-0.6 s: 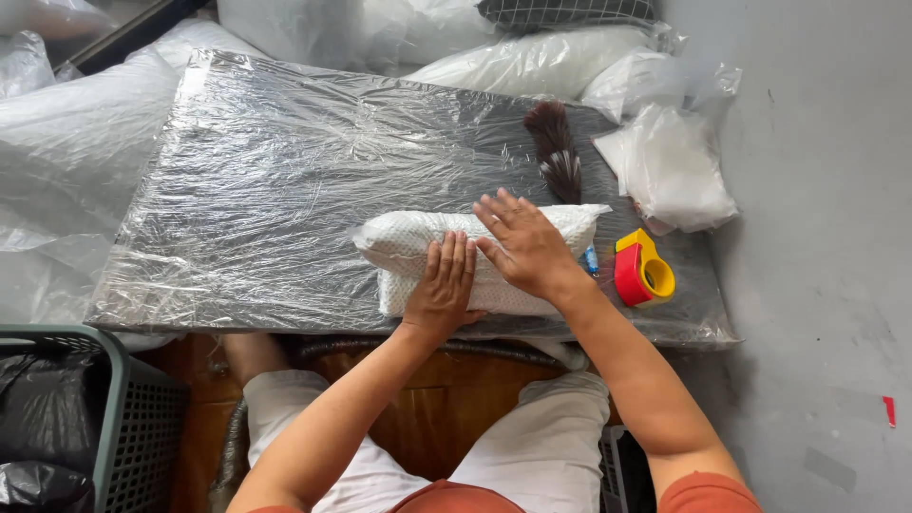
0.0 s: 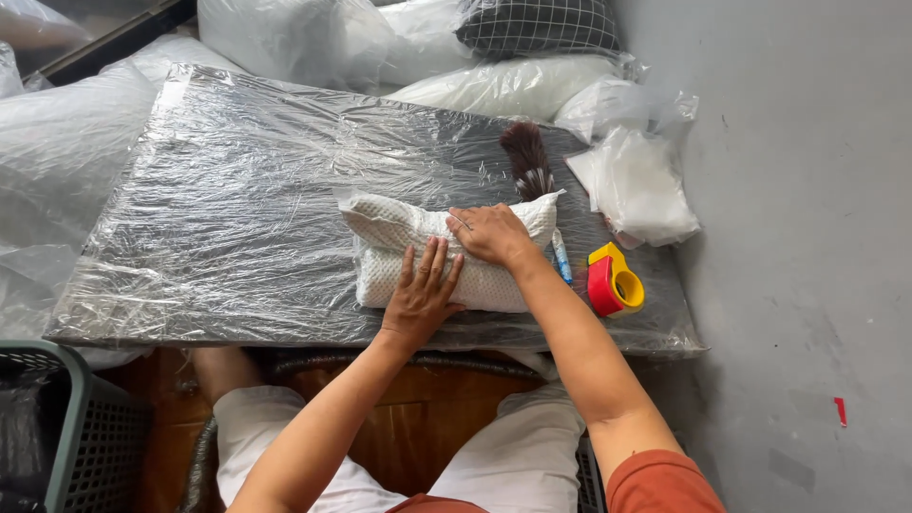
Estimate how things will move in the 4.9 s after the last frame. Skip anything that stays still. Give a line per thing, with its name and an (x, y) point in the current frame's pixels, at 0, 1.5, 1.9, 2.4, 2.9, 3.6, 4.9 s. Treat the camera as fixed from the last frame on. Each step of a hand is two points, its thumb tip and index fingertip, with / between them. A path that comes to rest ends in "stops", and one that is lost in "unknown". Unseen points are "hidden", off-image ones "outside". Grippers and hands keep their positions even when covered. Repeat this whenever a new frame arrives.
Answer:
white rolled pillow in plastic wrap: (449, 256) (429, 304) (424, 304) (425, 293) (371, 299) (369, 291) (412, 278)
left hand: (463, 308)/(464, 255) (402, 278)/(363, 274) (405, 272)/(363, 269) (372, 311)/(375, 294) (372, 414)/(374, 396) (392, 425)/(374, 425) (436, 419)/(404, 337)
right hand: (448, 220)/(449, 212) (494, 241)/(477, 258) (429, 267)/(429, 266) (574, 383)/(566, 377) (620, 497)/(625, 497) (646, 485)/(645, 493) (457, 384)/(446, 372)

